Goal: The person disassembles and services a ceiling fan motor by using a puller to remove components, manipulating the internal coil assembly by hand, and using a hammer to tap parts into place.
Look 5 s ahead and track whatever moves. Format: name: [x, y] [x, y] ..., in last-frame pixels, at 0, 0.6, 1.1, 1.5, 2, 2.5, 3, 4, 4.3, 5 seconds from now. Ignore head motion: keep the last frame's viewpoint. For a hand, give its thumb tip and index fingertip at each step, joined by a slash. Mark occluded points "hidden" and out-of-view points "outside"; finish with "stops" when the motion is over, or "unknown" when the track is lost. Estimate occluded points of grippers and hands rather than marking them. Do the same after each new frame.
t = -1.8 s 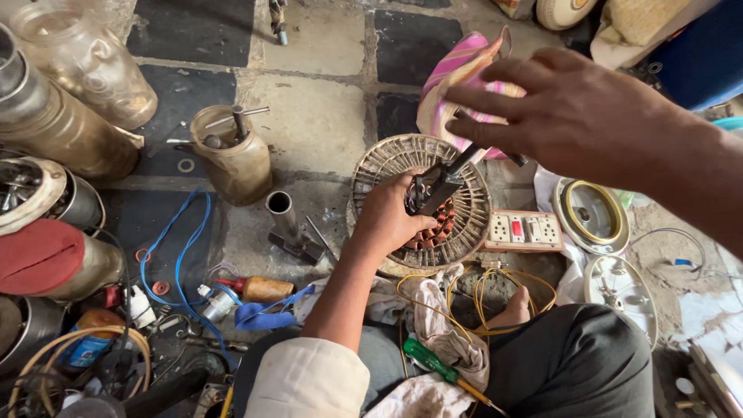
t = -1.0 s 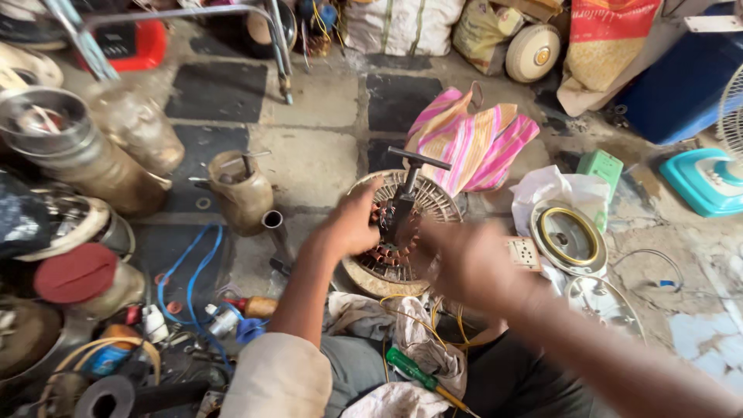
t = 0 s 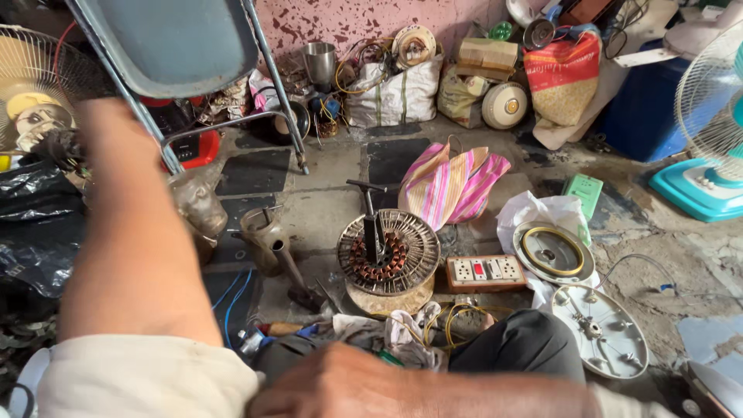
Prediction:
black T-handle bearing puller: [371, 223] [371, 223] [371, 223] [337, 227] [354, 232] [424, 258] [429, 257] [436, 257] [434, 257] [430, 251]
copper-wound fan stator: [377, 255] [377, 255] [377, 255] [377, 255] [351, 259] [363, 243] [372, 245] [386, 253] [383, 251] [377, 249]
left hand: [114, 52]/[120, 60] [575, 354]/[560, 323] [444, 364]/[437, 355] [323, 256]/[322, 267] [331, 254]/[325, 262] [367, 242]/[348, 241] [374, 240]/[357, 236] [388, 266]/[398, 244] [396, 271]/[399, 241] [395, 271]/[398, 239]
right hand: outside/[272, 417] [387, 90]/[397, 73] unknown

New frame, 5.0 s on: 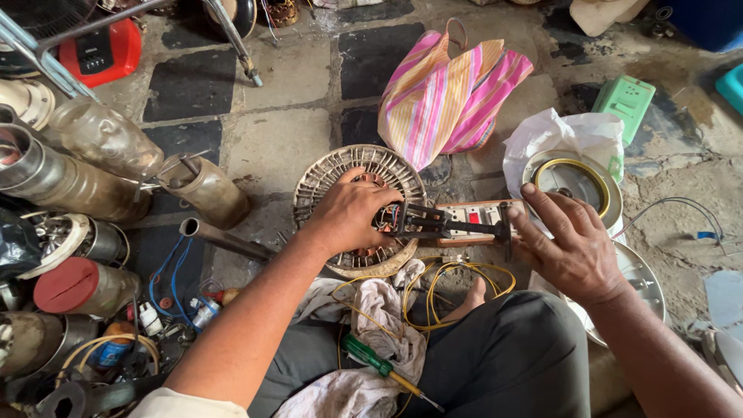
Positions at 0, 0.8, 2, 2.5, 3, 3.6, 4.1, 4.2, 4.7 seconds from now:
left hand: [393, 245]/[398, 202] [390, 243]/[406, 195] [392, 244]/[408, 195] [395, 244]/[412, 197] [394, 245]/[411, 198] [398, 244]/[410, 198] [383, 244]/[390, 172] [383, 244]/[384, 173] [380, 248]/[361, 165]
right hand: [514, 242]/[509, 208] [510, 233]/[518, 189] [520, 218]/[513, 202] [525, 217]/[519, 206] [520, 222]/[512, 203] [516, 210]/[509, 204] [496, 252]/[501, 210] [496, 251]/[501, 211] [499, 261]/[508, 210]

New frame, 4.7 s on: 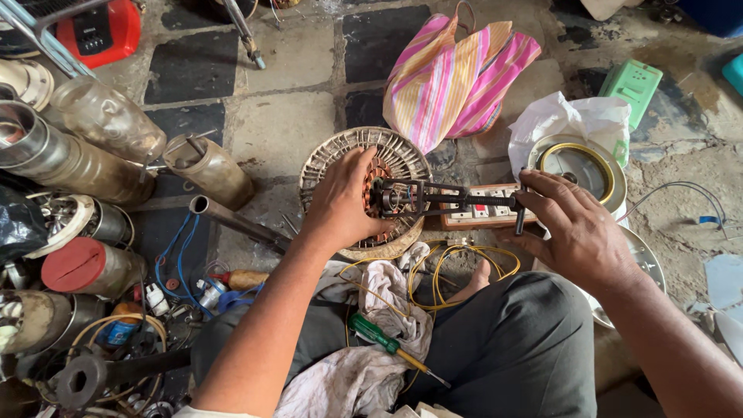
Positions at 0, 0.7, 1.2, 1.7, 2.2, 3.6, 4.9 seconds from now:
left hand: [390, 228]/[373, 145] [453, 213]/[430, 183] [468, 226]/[433, 187] [393, 209]/[396, 165] [384, 217]/[396, 173] [401, 222]/[401, 169] [411, 224]/[418, 174]
right hand: [510, 239]/[520, 189] [507, 233]/[511, 185] [504, 228]/[522, 180] [500, 193]/[495, 183] [508, 227]/[482, 206] [543, 219]/[538, 183] [498, 185]/[492, 182]

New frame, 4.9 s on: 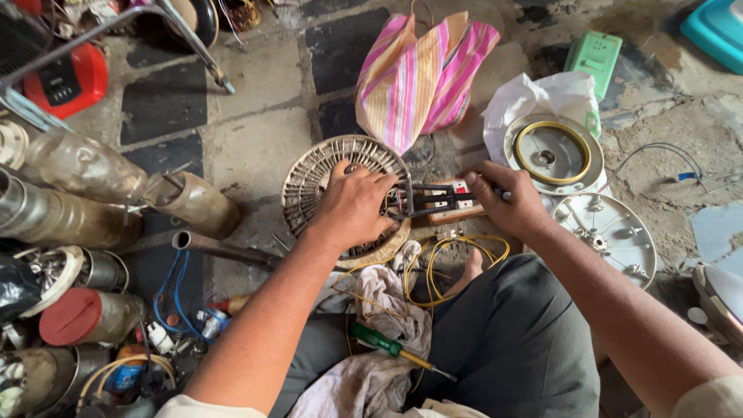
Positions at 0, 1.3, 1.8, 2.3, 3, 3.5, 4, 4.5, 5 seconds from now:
black T-handle bearing puller: [435, 199] [421, 189] [425, 192] [431, 196] [430, 209] [429, 210] [430, 208] [406, 214] [411, 210]
copper-wound fan stator: [362, 207] [362, 206] [361, 202] [361, 207] [359, 215] [363, 209] [357, 208] [347, 224] [337, 217]
left hand: [393, 226]/[393, 177] [386, 226]/[386, 172] [392, 226]/[387, 175] [389, 229]/[388, 177] [383, 236]/[387, 190] [367, 223]/[384, 189] [379, 223]/[388, 186] [346, 186]/[345, 170] [342, 183]/[339, 167]
right hand: [470, 178]/[465, 175] [478, 193]/[452, 173] [476, 194]/[462, 182] [470, 204]/[473, 192] [461, 217]/[468, 209] [458, 216]/[468, 216] [456, 211]/[466, 206] [444, 210]/[448, 206] [450, 206]/[450, 203]

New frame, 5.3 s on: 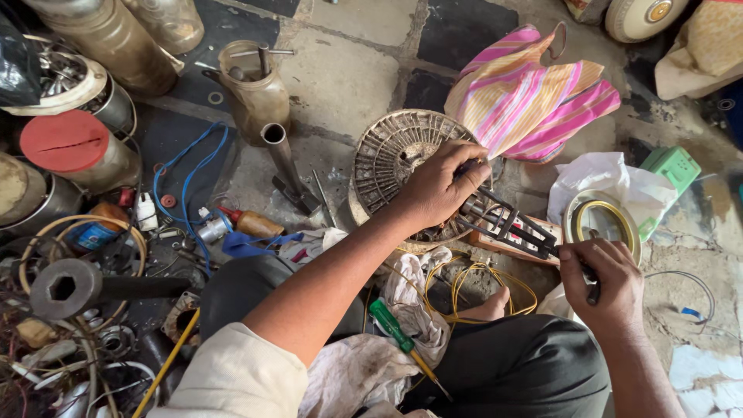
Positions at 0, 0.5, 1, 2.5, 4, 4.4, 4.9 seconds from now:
black T-handle bearing puller: [520, 232] [524, 237] [523, 250] [523, 240] [532, 214] [520, 206] [525, 208]
left hand: [486, 171]/[484, 154] [489, 172]/[485, 152] [525, 212]/[509, 216] [470, 177]/[458, 166] [470, 148]/[461, 149] [478, 155]/[466, 157] [468, 147]/[463, 155]
right hand: [567, 253]/[567, 250] [564, 261]/[565, 248] [543, 273]/[548, 260] [557, 263]/[563, 258] [629, 198]/[584, 209] [600, 179]/[574, 207] [650, 242]/[663, 202]

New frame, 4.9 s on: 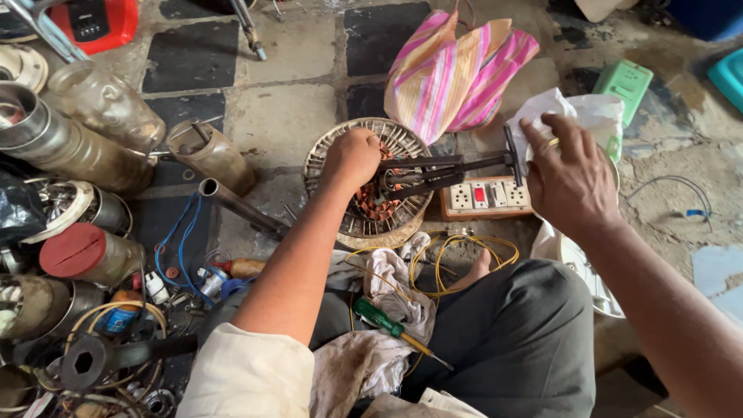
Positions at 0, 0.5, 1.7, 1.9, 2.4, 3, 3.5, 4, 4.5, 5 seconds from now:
black T-handle bearing puller: [443, 172] [429, 193] [429, 188] [433, 191] [445, 197] [446, 174] [425, 166] [428, 174] [435, 182] [444, 183]
copper-wound fan stator: [375, 188] [373, 194] [364, 195] [365, 198] [376, 201] [385, 173] [376, 175] [373, 181] [376, 186] [390, 175]
left hand: [373, 137]/[376, 145] [388, 144]/[386, 146] [374, 141]/[377, 148] [377, 141]/[378, 146] [385, 147]/[385, 145] [396, 129]/[393, 128] [387, 137]/[377, 131] [383, 142]/[374, 139] [383, 140]/[378, 137] [397, 137]/[395, 135]
right hand: [532, 162]/[525, 124] [480, 208]/[467, 180] [468, 204]/[473, 201] [471, 202]/[475, 206] [484, 197]/[486, 222] [525, 185]/[530, 158] [473, 186]/[459, 161] [455, 190]/[462, 174] [482, 160]/[482, 173] [501, 144]/[489, 167]

